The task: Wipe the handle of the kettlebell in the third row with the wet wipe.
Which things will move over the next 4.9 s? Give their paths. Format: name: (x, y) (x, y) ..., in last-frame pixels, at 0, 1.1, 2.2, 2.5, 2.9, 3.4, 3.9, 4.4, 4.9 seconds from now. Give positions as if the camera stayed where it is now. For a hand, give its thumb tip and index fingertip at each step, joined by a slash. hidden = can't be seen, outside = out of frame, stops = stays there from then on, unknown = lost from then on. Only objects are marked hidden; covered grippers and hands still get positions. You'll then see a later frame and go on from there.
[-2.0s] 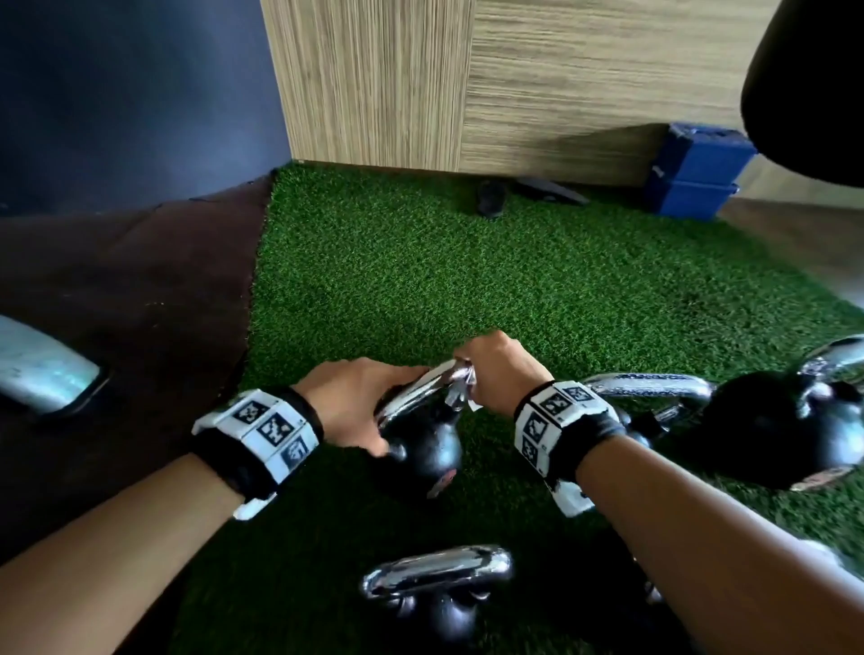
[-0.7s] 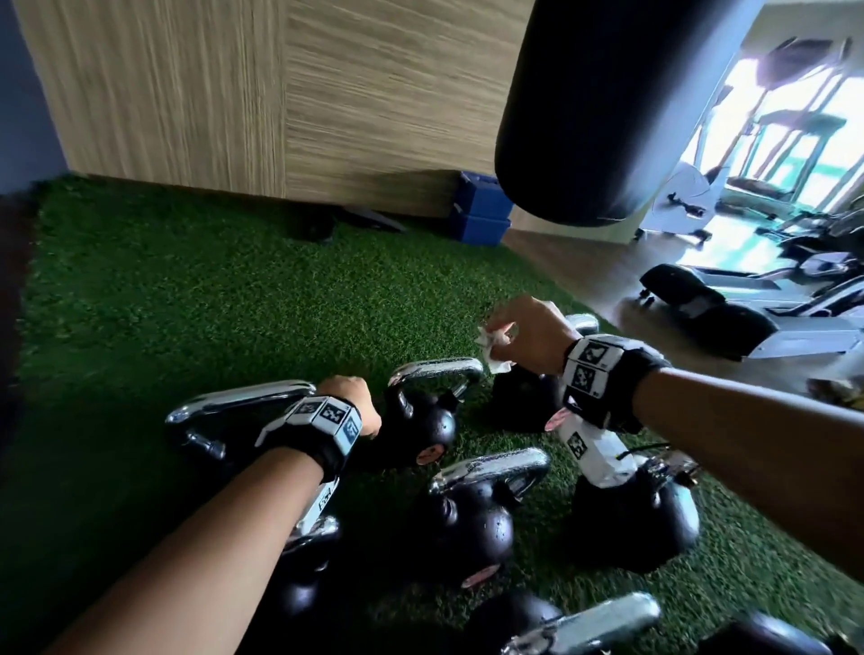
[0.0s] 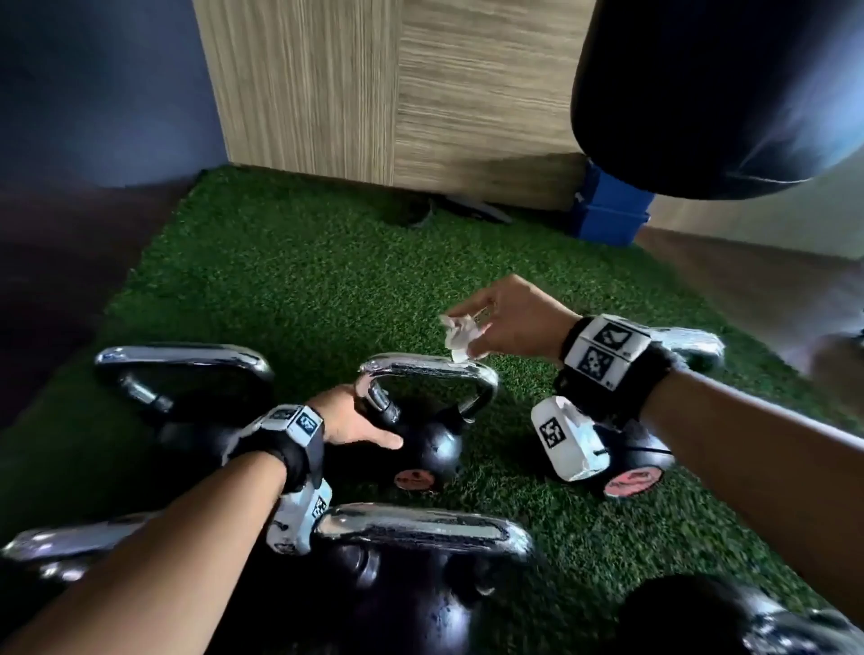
white wet wipe: (460, 336) (486, 375) (481, 428) (509, 338) (419, 305) (413, 336) (409, 364) (359, 374) (370, 412)
left hand: (401, 442)/(384, 406) (409, 453)/(377, 418) (387, 470)/(372, 410) (359, 340)/(366, 323) (422, 292)/(430, 293) (422, 323)/(425, 304) (415, 351)/(418, 331) (350, 371)/(354, 352) (364, 419)/(359, 403)
right hand: (468, 347)/(445, 317) (490, 355)/(483, 353) (491, 405)/(486, 409) (512, 325)/(515, 337) (422, 310)/(443, 273) (486, 445)/(475, 413) (452, 438)/(462, 417) stops

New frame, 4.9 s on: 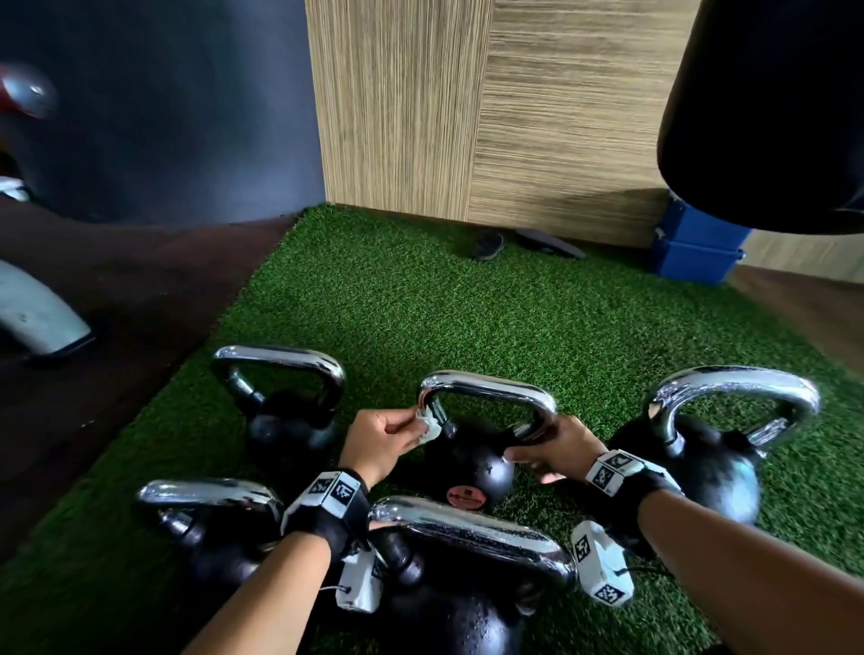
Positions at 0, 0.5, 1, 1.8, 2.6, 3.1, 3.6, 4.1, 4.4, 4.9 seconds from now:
white wet wipe: (428, 427) (451, 398) (470, 397) (477, 370) (485, 449) (478, 477) (463, 341) (497, 344) (529, 356) (513, 385)
left hand: (422, 432)/(418, 417) (445, 399)/(442, 391) (469, 397)/(464, 387) (481, 378)/(473, 365) (484, 458)/(478, 436) (473, 473)/(473, 462) (462, 339)/(447, 336) (470, 358)/(480, 341) (487, 498)/(484, 387) (472, 489)/(473, 455)
right hand: (506, 460)/(515, 445) (526, 485)/(530, 481) (495, 440)/(492, 444) (491, 447)/(490, 450) (492, 450)/(488, 450) (494, 457)/(484, 450) (482, 355)/(477, 333) (500, 350)/(501, 335) (532, 366)/(534, 355) (515, 395)/(518, 392)

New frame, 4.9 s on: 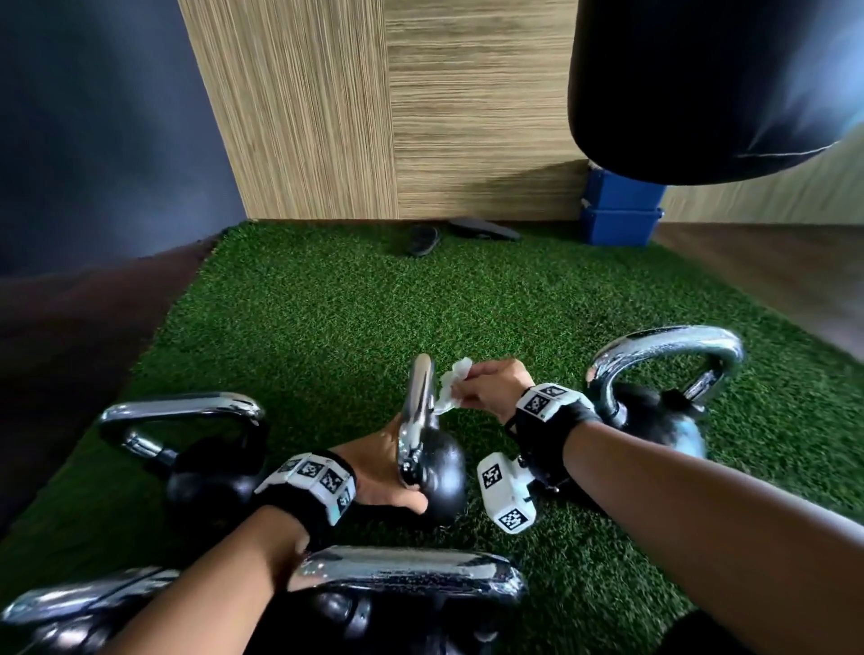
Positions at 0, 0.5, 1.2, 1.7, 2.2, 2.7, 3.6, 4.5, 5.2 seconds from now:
white wet wipe: (452, 385) (440, 401) (423, 349) (387, 370) (389, 426) (403, 440) hidden (430, 373) (425, 401)
small black kettlebell with chrome handle: (425, 448) (425, 448) (419, 440) (410, 444) (400, 444) (402, 443) (423, 449) stops
left hand: (423, 506)/(422, 468) (434, 518)/(439, 439) (431, 491)/(435, 443) (422, 481)/(418, 442) (418, 484)/(433, 435) (422, 493)/(416, 479) (427, 514)/(419, 414) (429, 516)/(428, 428) (385, 476)/(411, 436)
right hand: (456, 395)/(458, 392) (436, 407)/(442, 400) (430, 359)/(425, 352) (398, 383)/(391, 365) (390, 448)/(398, 424) (404, 446)/(398, 442) (424, 442)/(406, 436) (431, 382)/(433, 380) (432, 407)/(435, 410)

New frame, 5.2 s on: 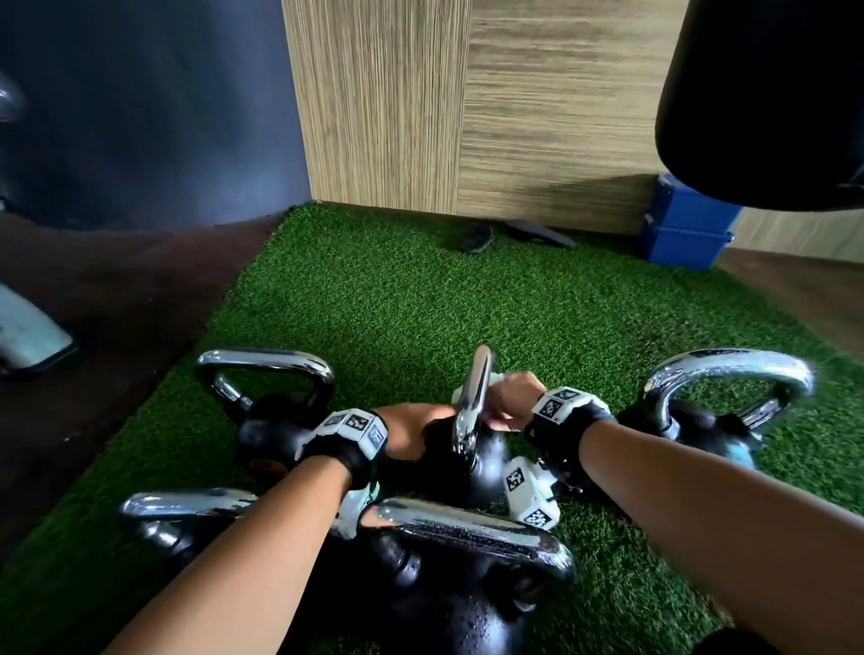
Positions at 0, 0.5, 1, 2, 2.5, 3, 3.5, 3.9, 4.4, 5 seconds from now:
white wet wipe: (478, 389) (493, 364) (538, 422) (543, 479) (503, 498) (482, 515) (463, 535) (509, 554) (574, 580) (558, 616)
left hand: (434, 452)/(460, 420) (496, 452)/(451, 400) (427, 390)/(468, 359) (376, 641)/(364, 590) (428, 635)/(392, 536) (421, 637)/(384, 551) (421, 642)/(384, 557) (420, 635)/(392, 544) (420, 635)/(392, 533) (414, 654)/(399, 539)
right hand: (484, 396)/(488, 399) (499, 361)/(470, 337) (519, 392)/(525, 385) (542, 501)/(535, 483) (502, 506)/(503, 479) (479, 495)/(469, 480) (473, 518)/(462, 509) (532, 519)/(529, 530) (577, 576)/(591, 585) (564, 632)/(563, 633)

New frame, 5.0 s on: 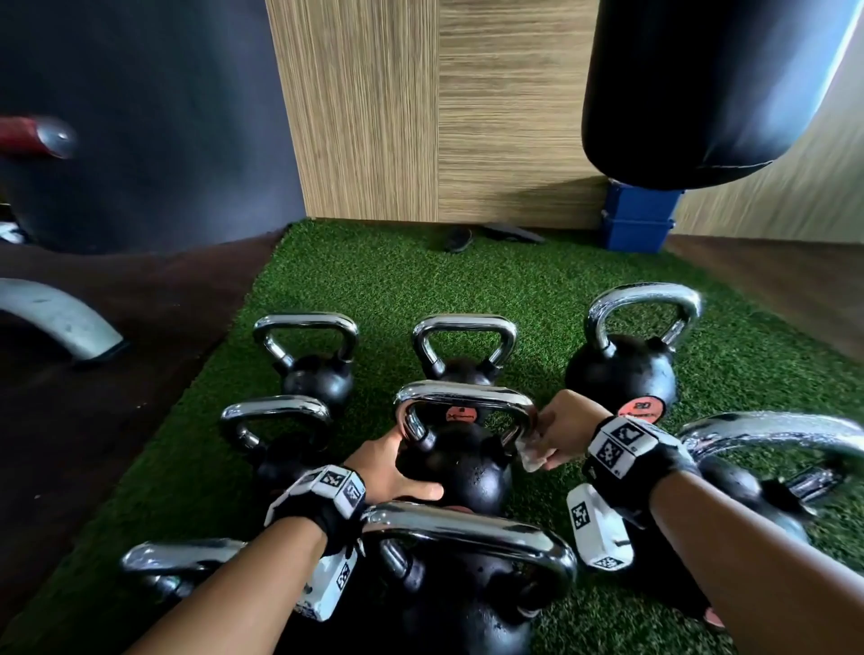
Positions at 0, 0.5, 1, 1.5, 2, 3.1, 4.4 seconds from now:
white wet wipe: (531, 450) (443, 338) (459, 372) (450, 388) (408, 388) (422, 431) (458, 365)
left hand: (437, 493)/(419, 435) (428, 312)/(431, 330) (469, 366)/(464, 358) (463, 375)/(463, 362) (402, 378)/(409, 368) (425, 421)/(411, 435) (450, 370)/(457, 362)
right hand: (535, 461)/(534, 457) (454, 364)/(460, 321) (550, 404)/(536, 368) (485, 466)/(507, 453) (482, 463)/(508, 449) (534, 491)/(520, 475) (461, 459)/(478, 421)

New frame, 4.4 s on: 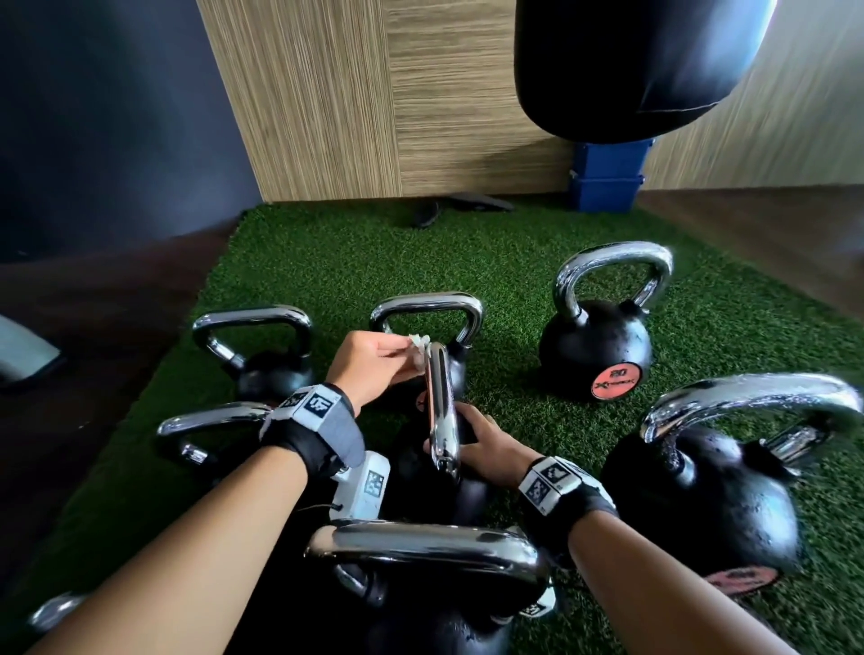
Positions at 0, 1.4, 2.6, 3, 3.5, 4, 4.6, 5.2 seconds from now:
white wet wipe: (419, 351) (426, 484) (444, 338) (455, 372) (456, 350) (436, 351) (420, 365) (430, 425)
medium black kettlebell with chrome handle: (443, 439) (441, 440) (444, 443) (444, 437) (440, 434) (433, 426) stops
left hand: (411, 357)/(417, 348) (432, 482)/(432, 471) (416, 495)/(411, 378) (459, 492)/(454, 413) (451, 504)/(443, 454) (447, 483)/(449, 412) (441, 465)/(431, 443) (441, 470)/(437, 445)
right hand: (431, 451)/(448, 407) (430, 452)/(445, 408) (448, 339)/(452, 326) (454, 379)/(459, 369) (455, 356)/(457, 348) (451, 352)/(441, 336) (430, 366)/(422, 351) (438, 425)/(429, 414)

